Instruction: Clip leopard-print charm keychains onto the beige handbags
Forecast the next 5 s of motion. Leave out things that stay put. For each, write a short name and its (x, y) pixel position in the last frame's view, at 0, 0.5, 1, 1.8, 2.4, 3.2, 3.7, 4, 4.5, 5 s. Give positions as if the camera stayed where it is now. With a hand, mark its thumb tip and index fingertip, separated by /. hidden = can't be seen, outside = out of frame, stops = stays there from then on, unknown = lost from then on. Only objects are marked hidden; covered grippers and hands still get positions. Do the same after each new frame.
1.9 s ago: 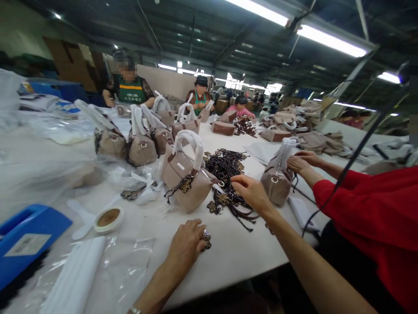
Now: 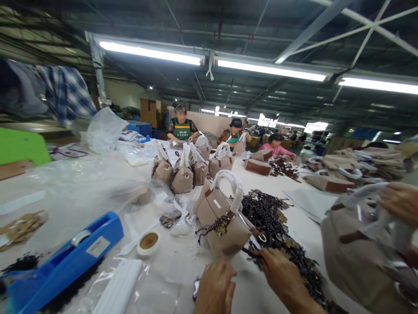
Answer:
leopard-print charm with braided cord: (197, 289) (233, 286) outside (198, 301) (199, 303) (202, 293) (199, 302) stops
left hand: (229, 287)/(238, 276) (241, 290)/(238, 286) (224, 302)/(222, 304) (197, 266)/(196, 268) (194, 263)/(193, 269) (202, 310)/outside (202, 261)/(203, 260) (202, 246)/(201, 253) (184, 232)/(186, 234) (225, 225)/(222, 214)
right hand: (267, 258)/(257, 256) (246, 281)/(243, 272) (226, 294)/(221, 294) outside (206, 277)/(203, 282) unknown

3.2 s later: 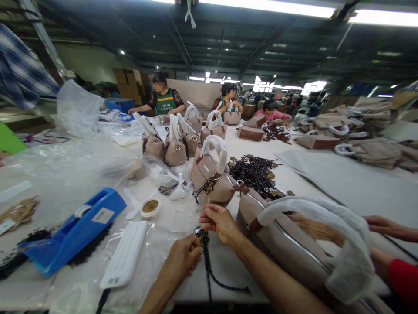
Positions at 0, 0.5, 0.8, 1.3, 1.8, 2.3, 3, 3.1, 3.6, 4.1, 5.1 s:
left hand: (201, 248)/(200, 252) (197, 216)/(198, 215) (196, 205)/(196, 210) (180, 197)/(182, 199) (216, 187)/(213, 178) (210, 185)/(210, 182) (209, 186)/(213, 183) (210, 187)/(213, 182) (211, 182)/(213, 182) (204, 179)/(200, 176) (208, 182)/(210, 183)

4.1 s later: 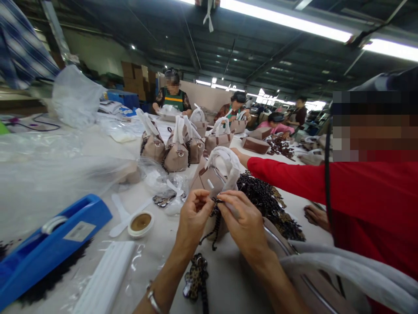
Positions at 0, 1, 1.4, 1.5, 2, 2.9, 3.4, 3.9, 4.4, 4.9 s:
left hand: (213, 201)/(208, 196) (215, 203)/(217, 203) (214, 201)/(218, 203) (214, 198)/(217, 203) (218, 199)/(217, 202) (216, 194)/(215, 197) (213, 193)/(213, 195) (218, 198)/(220, 188) (220, 198)/(222, 190) (222, 197)/(220, 192)
right hand: (223, 202)/(218, 198) (225, 205)/(223, 212) (223, 202)/(222, 210) (223, 203)/(221, 209) (221, 202)/(220, 208) (225, 200)/(221, 200) (224, 201)/(221, 203) (226, 199)/(220, 201) (225, 198)/(222, 201) (227, 198)/(224, 203)

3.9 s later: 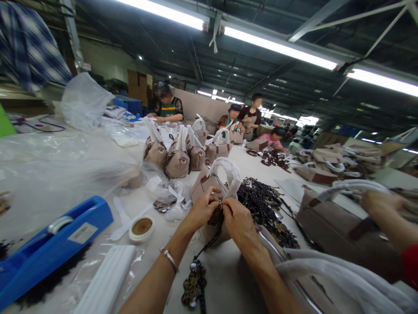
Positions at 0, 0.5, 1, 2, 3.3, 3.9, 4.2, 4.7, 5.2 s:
beige handbag with wrapped handles: (212, 189) (212, 189) (212, 189) (212, 189) (214, 199) stops
leopard-print charm with braided cord: (217, 215) (217, 217) (218, 217) (218, 212) (215, 217) (221, 211) (222, 209) (221, 213) (219, 215)
left hand: (219, 204)/(221, 195) (221, 204)/(223, 197) (222, 203)/(221, 199) (220, 195)/(221, 202) unknown
right hand: (226, 205)/(220, 207) (225, 205)/(223, 208) (227, 204)/(224, 210) (232, 196)/(231, 196) (231, 199)/(229, 204) (236, 204)/(235, 209) (239, 202)/(239, 206) (230, 208)/(229, 209) (225, 212)/(225, 211)

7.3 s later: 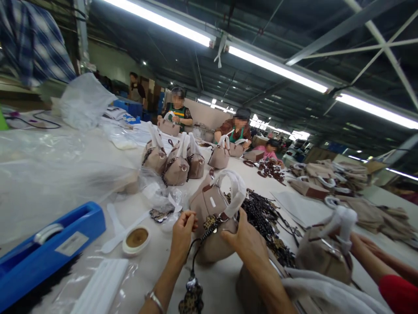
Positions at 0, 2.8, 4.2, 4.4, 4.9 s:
beige handbag with wrapped handles: (214, 222) (212, 165) stops
beige handbag with wrapped handles: hidden (243, 161) hidden (251, 270) (251, 270)
right hand: (227, 230)/(237, 214) (246, 160)/(241, 159) outside outside outside/(209, 292)

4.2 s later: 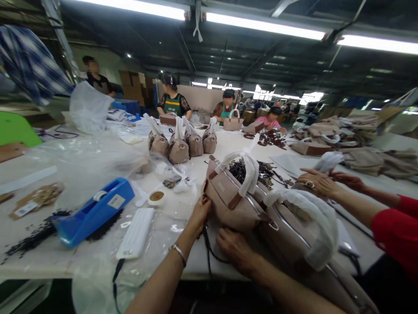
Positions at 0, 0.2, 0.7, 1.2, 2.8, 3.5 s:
leopard-print charm with braided cord: (201, 230) (201, 230) (203, 221) (195, 221) hidden (206, 223)
beige handbag with wrapped handles: hidden (233, 199) (233, 199) (233, 199) (231, 200) (221, 186)
right hand: (224, 242)/(221, 246) (229, 243)/(222, 244) (213, 233)/(208, 216) (213, 244)/(203, 238) unknown

